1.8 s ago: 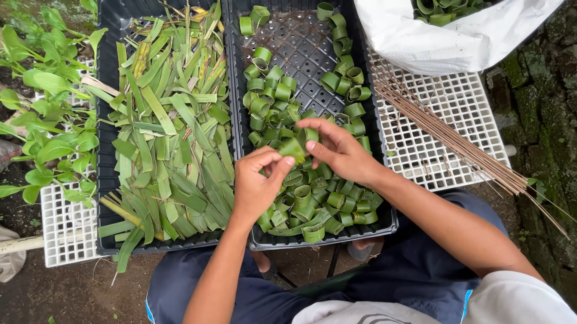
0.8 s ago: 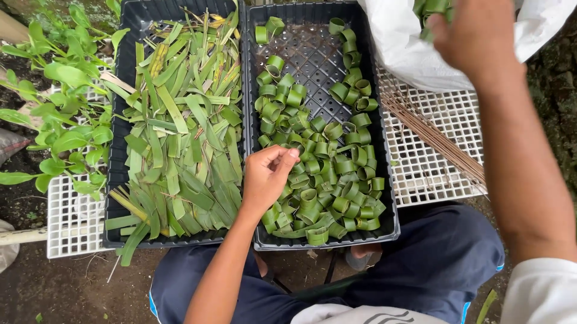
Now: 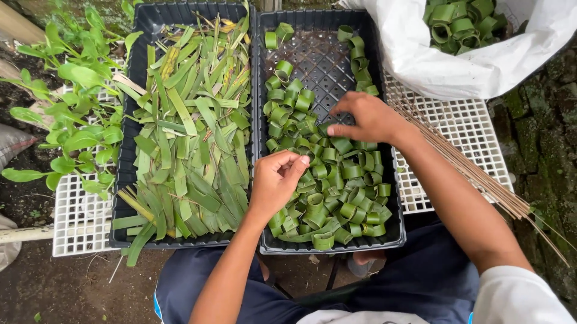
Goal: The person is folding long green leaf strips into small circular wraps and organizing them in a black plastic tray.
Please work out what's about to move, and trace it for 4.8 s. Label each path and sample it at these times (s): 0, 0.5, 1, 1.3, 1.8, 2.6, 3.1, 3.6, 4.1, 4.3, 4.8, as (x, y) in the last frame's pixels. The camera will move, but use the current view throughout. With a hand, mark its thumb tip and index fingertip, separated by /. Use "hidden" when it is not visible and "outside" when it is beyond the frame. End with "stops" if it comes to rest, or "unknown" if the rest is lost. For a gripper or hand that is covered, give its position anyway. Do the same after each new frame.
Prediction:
bunch of green leaf rings: hidden (324, 121) (341, 153) (331, 163) (331, 163) (331, 163) (350, 137) (316, 95) (303, 104) (299, 104) (286, 103)
left hand: (306, 157)/(308, 170) (301, 157)/(306, 168) (319, 169)/(316, 156) (325, 171)/(323, 170) (325, 176)/(327, 166) (302, 162)/(300, 155) (306, 161)/(303, 151) (252, 144)/(249, 137) (248, 147)/(245, 139) (254, 147)/(250, 139) (253, 142)/(251, 133)
right hand: (328, 130)/(331, 115) (330, 135)/(317, 123) (348, 155)/(335, 145) (339, 169)/(312, 151) (308, 98)/(304, 85) (315, 176)/(323, 177) (340, 145)/(332, 137) (308, 109)/(309, 101) (316, 108)/(318, 104) (321, 117)/(318, 108) (277, 116)/(282, 106)

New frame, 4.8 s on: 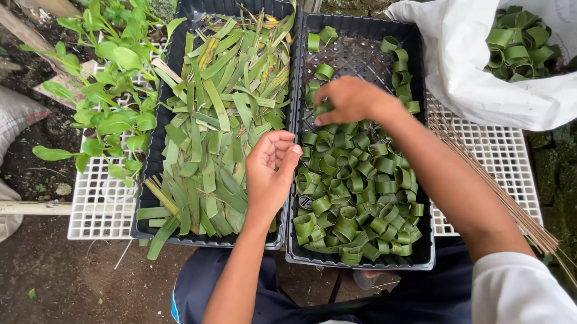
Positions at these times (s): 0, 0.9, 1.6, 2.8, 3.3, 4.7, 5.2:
bunch of green leaf rings: (323, 108) (404, 105) (379, 131) (376, 133) (364, 158) (399, 176) (389, 181)
green leaf ring: hidden hidden hidden hidden (344, 165) (345, 181) (345, 165)
left hand: (296, 146)/(294, 136) (329, 162)/(330, 151) (330, 162)/(331, 152) (327, 161)/(328, 151) (341, 168)/(345, 150) (352, 176)/(344, 171) (348, 170)/(347, 155)
right hand: (313, 120)/(318, 110) (411, 95)/(392, 88) (364, 141)/(363, 133) (367, 142)/(363, 130) (374, 140)/(350, 148) (455, 153)/(389, 142) (403, 161)/(374, 155)

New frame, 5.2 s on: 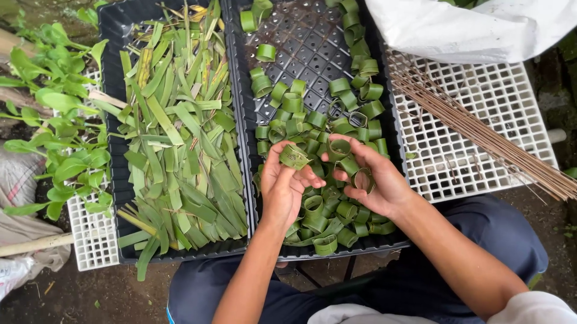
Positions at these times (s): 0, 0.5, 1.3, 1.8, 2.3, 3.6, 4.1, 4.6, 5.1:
bunch of green leaf rings: (347, 162) (330, 172) outside hidden hidden hidden hidden hidden hidden
bunch of green leaf rings: hidden hidden hidden (259, 84) (270, 105) (279, 105) (258, 69) (281, 35) (262, 64)
green leaf ring: (293, 157) (320, 168) hidden hidden hidden hidden hidden hidden hidden
left hand: (297, 161)/(294, 145) (309, 169)/(312, 162) (216, 162)/(233, 146) (202, 166)/(236, 155) (190, 176)/(227, 161) (231, 156)/(236, 151) (218, 161)/(221, 156) (214, 162)/(216, 156) (219, 158)/(220, 152)
right hand: (353, 139)/(329, 136) (349, 158)/(316, 142) outside (256, 84)/(258, 72) (272, 109)/(259, 104) (276, 105)/(272, 96) (252, 75)/(253, 69) (278, 2)/(266, 22) (266, 66)/(262, 59)

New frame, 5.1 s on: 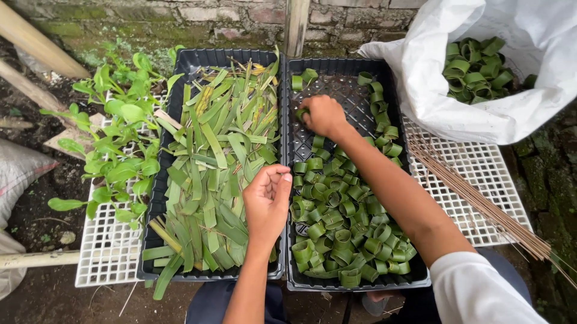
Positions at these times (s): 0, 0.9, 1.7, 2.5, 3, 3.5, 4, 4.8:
bunch of green leaf rings: (302, 114) (364, 218) (396, 179) (372, 172) (392, 156) (376, 179) (388, 179) (407, 178)
left hand: (286, 176)/(288, 171) (362, 216)/(359, 198) (359, 223)/(330, 171) (346, 215)/(342, 201) (316, 204)/(328, 197) (301, 190)/(310, 187) (305, 191)/(312, 187) (307, 197)/(303, 209)
right hand: (305, 117)/(303, 111) (352, 200)/(336, 200) (389, 156)/(371, 154) (370, 177)/(366, 170) (384, 160)/(390, 162) (361, 183)/(358, 180) (339, 197)/(342, 188) (388, 193)/(390, 191)

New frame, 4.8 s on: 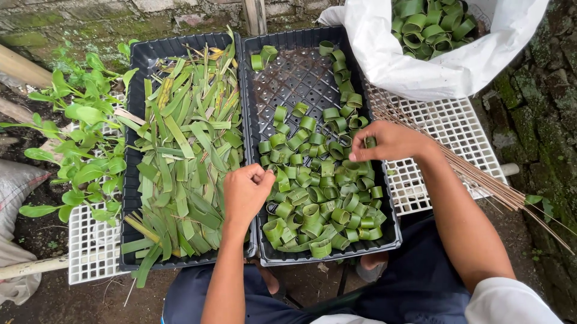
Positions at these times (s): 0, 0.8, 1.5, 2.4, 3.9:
bunch of green leaf rings: (366, 144) (339, 154) (332, 149) (352, 152) (329, 163)
left hand: (269, 175)/(266, 188) (299, 187)/(295, 192) (293, 182)/(292, 186) (308, 196)/(321, 183) (299, 165)/(302, 166)
right hand: (348, 161)/(352, 159) (332, 159)/(334, 157) (320, 161)/(315, 146) (341, 143)/(338, 143) (318, 179)/(323, 165)

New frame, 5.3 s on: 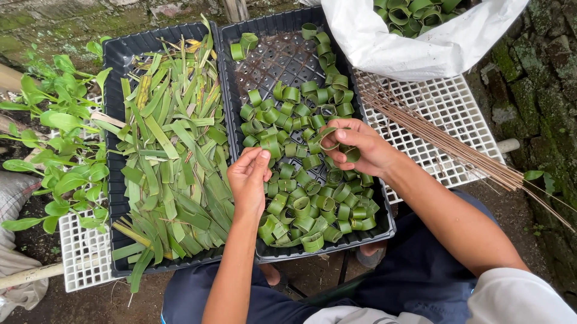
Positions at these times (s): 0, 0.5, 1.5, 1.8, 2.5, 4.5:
bunch of green leaf rings: (339, 146) (316, 141) (342, 115) (334, 116) (315, 143) hidden
green leaf ring: (270, 147) (299, 152) (288, 158) (274, 163) (280, 167) hidden
left hand: (267, 153)/(270, 149) (297, 162)/(300, 161) (286, 169)/(278, 145) (277, 161)/(278, 148) (268, 166)/(278, 156) (265, 162)/(268, 144)
right hand: (337, 132)/(336, 141) (303, 155)/(309, 148) (335, 112)/(334, 114) (328, 122)/(328, 124) (307, 152)/(304, 152) outside

